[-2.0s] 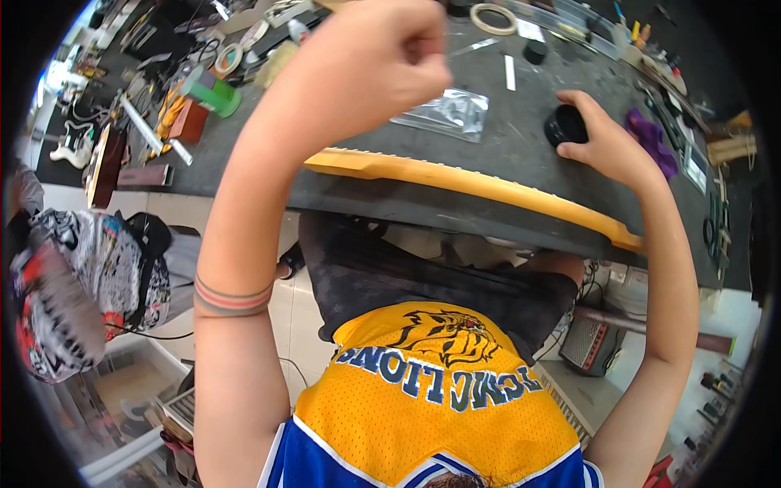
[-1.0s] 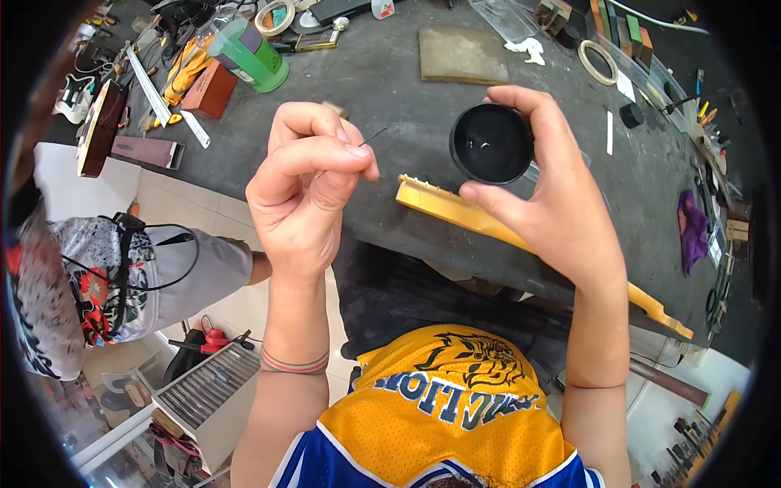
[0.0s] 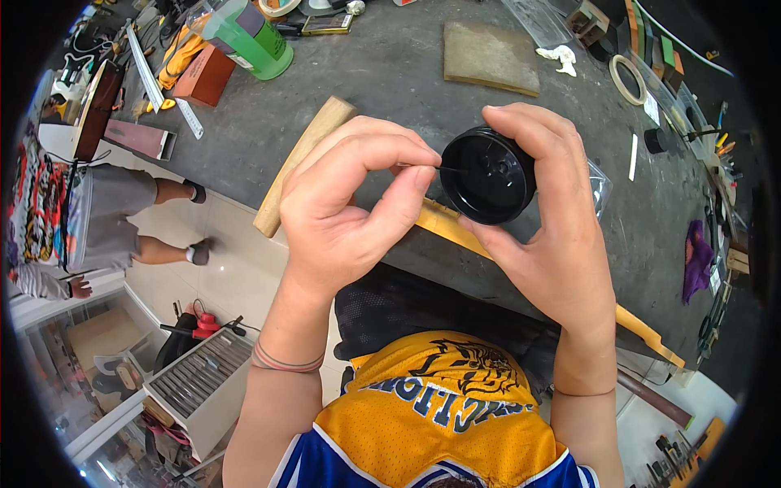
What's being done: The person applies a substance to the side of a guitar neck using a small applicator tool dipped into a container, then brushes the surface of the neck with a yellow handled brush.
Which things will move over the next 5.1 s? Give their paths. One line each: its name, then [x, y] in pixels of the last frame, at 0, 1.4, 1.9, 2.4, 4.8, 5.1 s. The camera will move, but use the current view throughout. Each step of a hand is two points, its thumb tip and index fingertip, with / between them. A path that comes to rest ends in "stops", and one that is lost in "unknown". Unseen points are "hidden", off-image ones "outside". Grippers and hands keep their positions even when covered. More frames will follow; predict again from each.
thin metal applicator: [436, 167] [380, 172] [376, 182] [376, 186] [401, 205] [401, 208]
left hand: [412, 163]/[420, 148] [363, 161]/[363, 150] [359, 174]/[361, 162] [357, 178]/[361, 164] [377, 201]/[384, 191] [376, 205]/[386, 197]

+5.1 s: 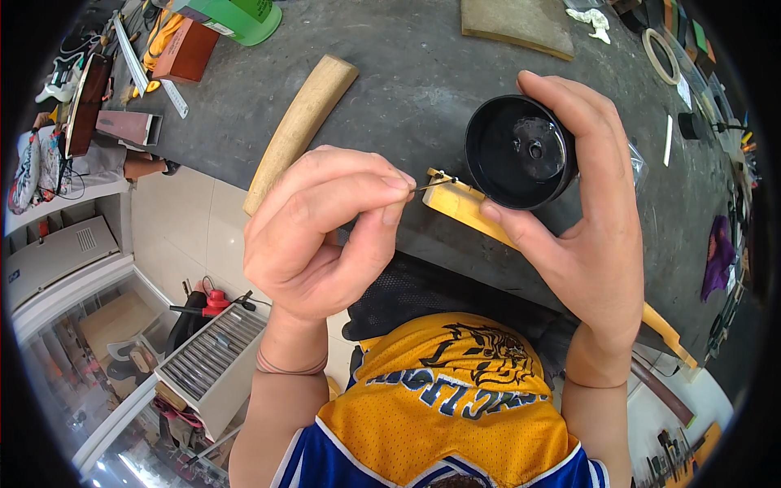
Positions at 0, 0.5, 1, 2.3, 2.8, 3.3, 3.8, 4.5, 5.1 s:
thin metal applicator: [412, 189] [413, 191] [412, 188] [414, 199] [370, 172] [374, 169] [361, 155] [459, 145] [414, 140]
left hand: [381, 185]/[393, 176] [378, 184]/[389, 175] [378, 184]/[387, 173] [382, 196]/[396, 203] [340, 172]/[341, 157] [346, 165]/[352, 150] [328, 142]/[335, 132] [431, 144]/[443, 127] [394, 121]/[387, 112]

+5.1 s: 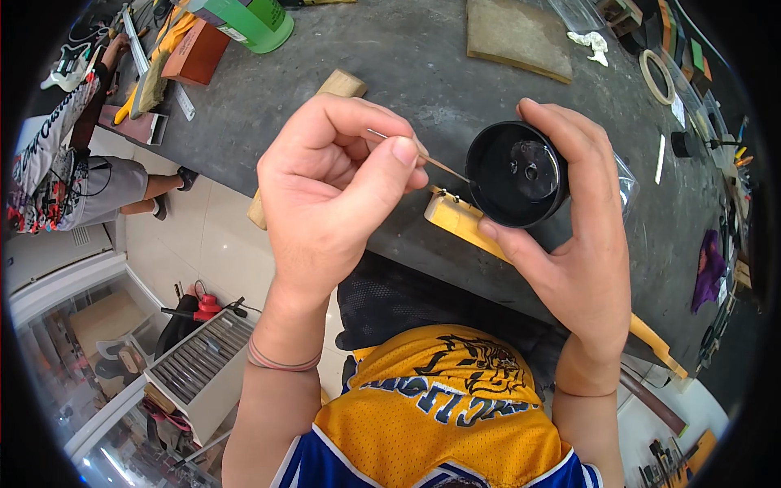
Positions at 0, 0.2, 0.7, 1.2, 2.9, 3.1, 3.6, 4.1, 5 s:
thin metal applicator: [421, 157] [396, 163] [387, 171] stops
left hand: [403, 139]/[397, 129] [380, 146]/[374, 137] [369, 159]/[369, 146] [367, 167]/[369, 151] [365, 147]/[362, 144] [364, 148]/[362, 145] [370, 153]/[367, 150] [367, 155]/[365, 149] unknown

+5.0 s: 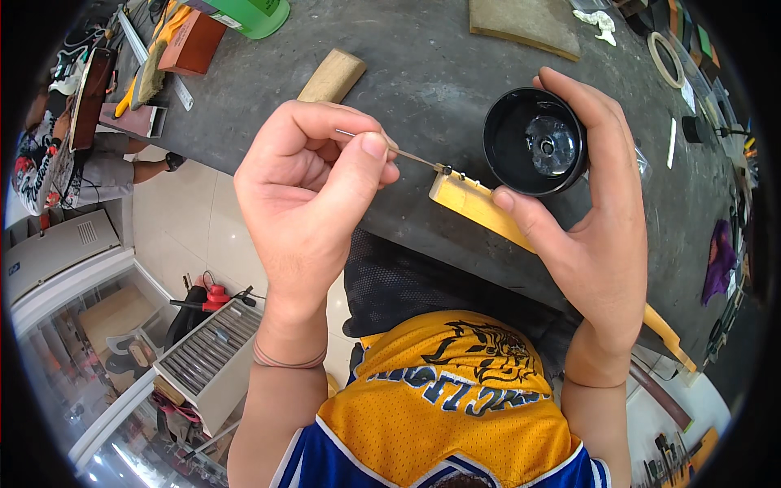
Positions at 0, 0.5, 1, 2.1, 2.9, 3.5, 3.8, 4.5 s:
thin metal applicator: [388, 148] [388, 146] [390, 150] [392, 148] [389, 146] [381, 156] [378, 158] [463, 131]

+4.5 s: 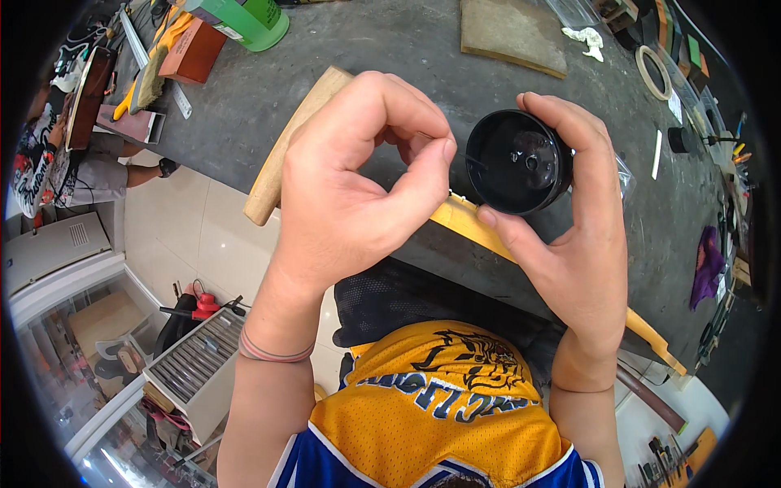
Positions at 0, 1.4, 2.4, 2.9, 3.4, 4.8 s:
round black container: [517, 161] [519, 159] [520, 157] [520, 157] hidden [530, 150]
thin metal applicator: [451, 149] [382, 167] [413, 184] [414, 186] [414, 190] [416, 110]
left hand: [436, 142]/[433, 129] [366, 156]/[348, 145] [394, 178]/[384, 161] [395, 181]/[384, 169] [391, 183]/[381, 177] [384, 109]/[390, 103]

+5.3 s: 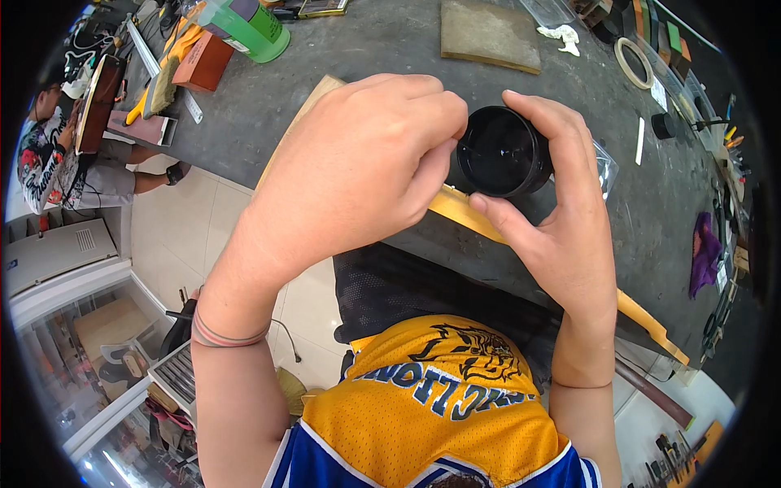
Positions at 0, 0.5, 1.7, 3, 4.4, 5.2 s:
thin metal applicator: [464, 143] [452, 150] [390, 189] [431, 186] [414, 193] [398, 187]
left hand: [437, 136]/[441, 129] [433, 145]/[431, 141] [386, 188]/[384, 185] [400, 188]/[412, 184] [417, 193]/[412, 195] [393, 183]/[397, 187]

